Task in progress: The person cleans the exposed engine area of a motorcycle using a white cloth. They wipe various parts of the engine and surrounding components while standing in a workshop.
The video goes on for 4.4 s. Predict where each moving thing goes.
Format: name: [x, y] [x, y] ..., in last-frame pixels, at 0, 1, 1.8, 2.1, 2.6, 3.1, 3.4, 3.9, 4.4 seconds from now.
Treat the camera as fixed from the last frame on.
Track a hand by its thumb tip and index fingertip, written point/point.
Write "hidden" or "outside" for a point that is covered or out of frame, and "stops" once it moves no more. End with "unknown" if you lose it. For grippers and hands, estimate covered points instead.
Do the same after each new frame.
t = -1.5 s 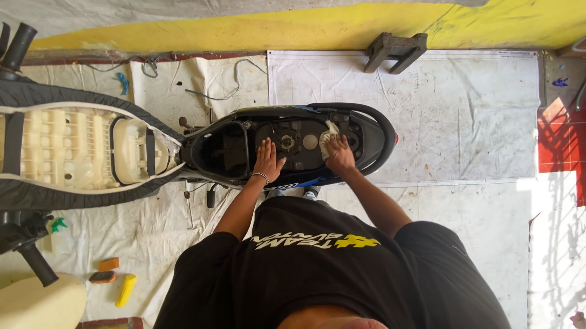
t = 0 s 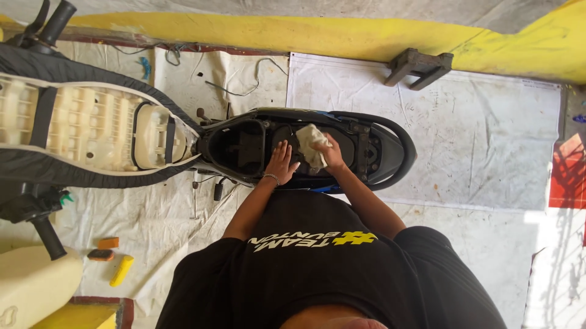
white cloth: [311, 146] [332, 152] [297, 138] [301, 152] [336, 160] [256, 136] [272, 142] [298, 157] [310, 148]
left hand: [298, 162]/[289, 143] [295, 164]/[286, 146] [286, 161]/[286, 142] [291, 165]/[291, 144] [296, 164]/[287, 144] [292, 160]/[271, 143] [288, 164]/[279, 147] [286, 162]/[285, 148] [313, 143]/[317, 145]
right hand: [312, 145]/[313, 136] [313, 175]/[326, 151] [292, 171]/[289, 147] [307, 181]/[293, 167] [347, 172]/[334, 165] [266, 151]/[251, 135] [291, 160]/[276, 150] [309, 176]/[294, 168] [312, 147]/[316, 135]

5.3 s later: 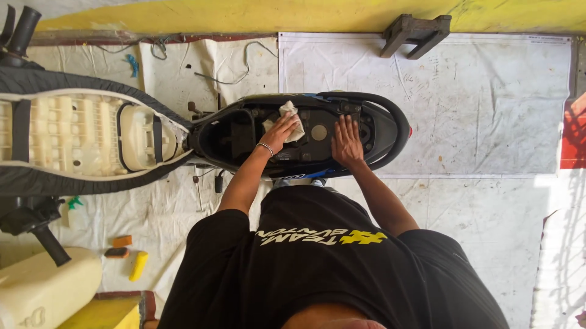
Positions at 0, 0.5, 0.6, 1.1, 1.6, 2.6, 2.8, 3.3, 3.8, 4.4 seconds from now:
white cloth: [289, 122] [283, 145] [314, 141] [296, 118] [270, 134] [318, 139] [318, 129] [307, 119] [266, 119] [293, 119]
left hand: [281, 133]/[301, 123] [292, 154]/[287, 145] [310, 141]/[309, 131] [283, 129]/[297, 124] [279, 153]/[276, 139] [316, 125]/[316, 131] [313, 117]/[319, 117] [292, 121]/[290, 122] [294, 141]/[279, 127] [293, 143]/[278, 125]
right hand: [332, 138]/[337, 121] [335, 134]/[342, 118] [335, 134]/[342, 118] [337, 133]/[341, 119] [336, 133]/[339, 119] [332, 124]/[337, 117] [328, 125]/[347, 117] [305, 121]/[308, 114] [269, 124]/[256, 123] [306, 123]/[290, 125]

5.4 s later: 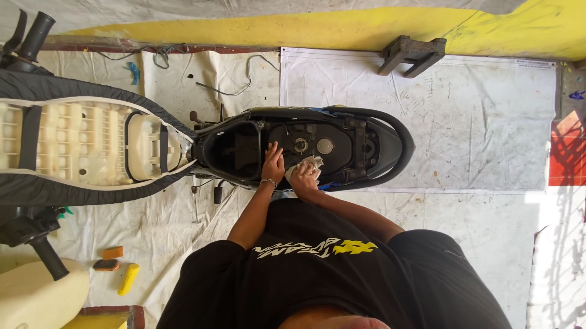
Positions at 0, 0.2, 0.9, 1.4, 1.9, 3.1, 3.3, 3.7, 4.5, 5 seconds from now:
white cloth: [305, 166] [285, 155] [281, 133] [338, 145] [333, 158] [302, 128] [289, 133] [288, 150] [279, 135] [312, 154]
left hand: [284, 154]/[283, 146] [292, 159]/[281, 145] [286, 155]/[273, 142] [287, 157]/[274, 145] [287, 156]/[274, 144] [291, 137]/[302, 128] [283, 143]/[290, 129] [293, 164]/[288, 156] [289, 158]/[281, 140] [331, 172]/[327, 171]
right hand: [299, 176]/[301, 163] [295, 159]/[282, 140] [292, 138]/[280, 138] [343, 160]/[334, 145] [316, 166]/[323, 158] [341, 141]/[342, 139] stops

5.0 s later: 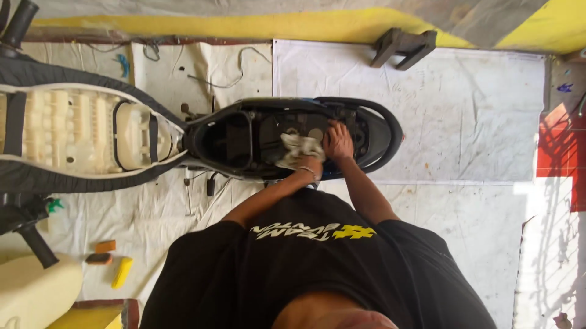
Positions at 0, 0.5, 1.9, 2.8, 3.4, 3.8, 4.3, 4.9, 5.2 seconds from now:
white cloth: [300, 150] [302, 139] [323, 145] [268, 119] [320, 141] [289, 161] [268, 101] [271, 128] [314, 128]
left hand: [319, 167]/[316, 166] [301, 143]/[306, 141] [276, 146]/[263, 128] [274, 146]/[257, 130] [272, 149]/[256, 134] [268, 148]/[259, 133] [272, 149]/[254, 133] [272, 147]/[256, 132] [273, 150]/[259, 135]
right hand: [326, 134]/[327, 130] [297, 150]/[300, 125] [335, 157]/[314, 154] [288, 125]/[268, 124] [312, 157]/[313, 140] [276, 171]/[277, 159] [264, 106]/[279, 85] [286, 139]/[269, 140] [329, 139]/[312, 132]

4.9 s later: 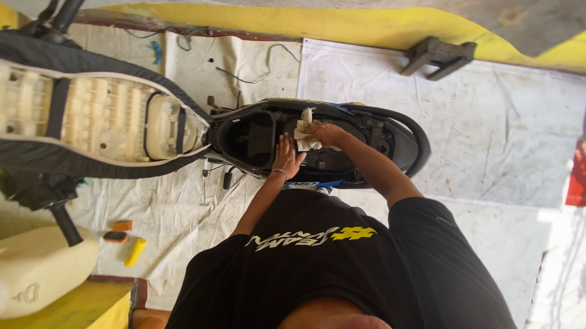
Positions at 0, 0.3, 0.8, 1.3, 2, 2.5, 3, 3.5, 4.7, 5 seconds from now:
white cloth: [305, 133] [350, 137] [338, 162] [303, 153] [323, 132] [288, 142] [323, 157] [294, 145] [308, 158] [320, 169]
left hand: [305, 152]/[290, 135] [306, 155]/[292, 138] [302, 153]/[288, 137] [304, 140]/[300, 132] [324, 137]/[337, 134] [290, 147]/[292, 132] [325, 161]/[327, 154] [297, 133]/[295, 151] [292, 135]/[289, 128] [297, 136]/[280, 128]
right hand: [319, 145]/[302, 145] [363, 149]/[347, 141] [318, 172]/[325, 158] [305, 152]/[299, 145] [358, 151]/[358, 141] [357, 151]/[357, 141] [347, 146]/[346, 146] [306, 156]/[295, 141] [319, 160]/[301, 163] [319, 184]/[312, 186]

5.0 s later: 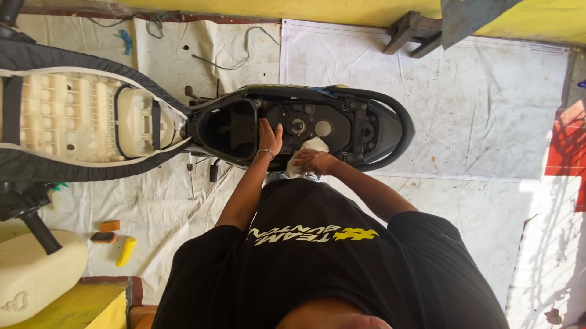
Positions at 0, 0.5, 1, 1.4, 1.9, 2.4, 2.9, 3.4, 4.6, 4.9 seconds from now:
white cloth: [306, 156] [336, 126] [255, 112] [270, 101] [312, 111] [324, 130] [311, 82] [286, 135] [279, 108] [319, 114]
left hand: [281, 123]/[263, 116] [287, 132]/[273, 116] [295, 140]/[274, 120] [294, 136]/[273, 116] [294, 139]/[273, 119] [292, 146]/[273, 124] [279, 140]/[276, 124] [268, 132]/[264, 117] [285, 134]/[274, 115] [284, 137]/[274, 118]
right hand: [306, 172]/[299, 174] [340, 123]/[334, 122] [264, 118]/[245, 114] [282, 109]/[268, 105] [323, 121]/[312, 111] [314, 148]/[320, 142] [318, 99]/[310, 87] [274, 149]/[268, 132] [294, 116]/[280, 116] [330, 126]/[318, 119]

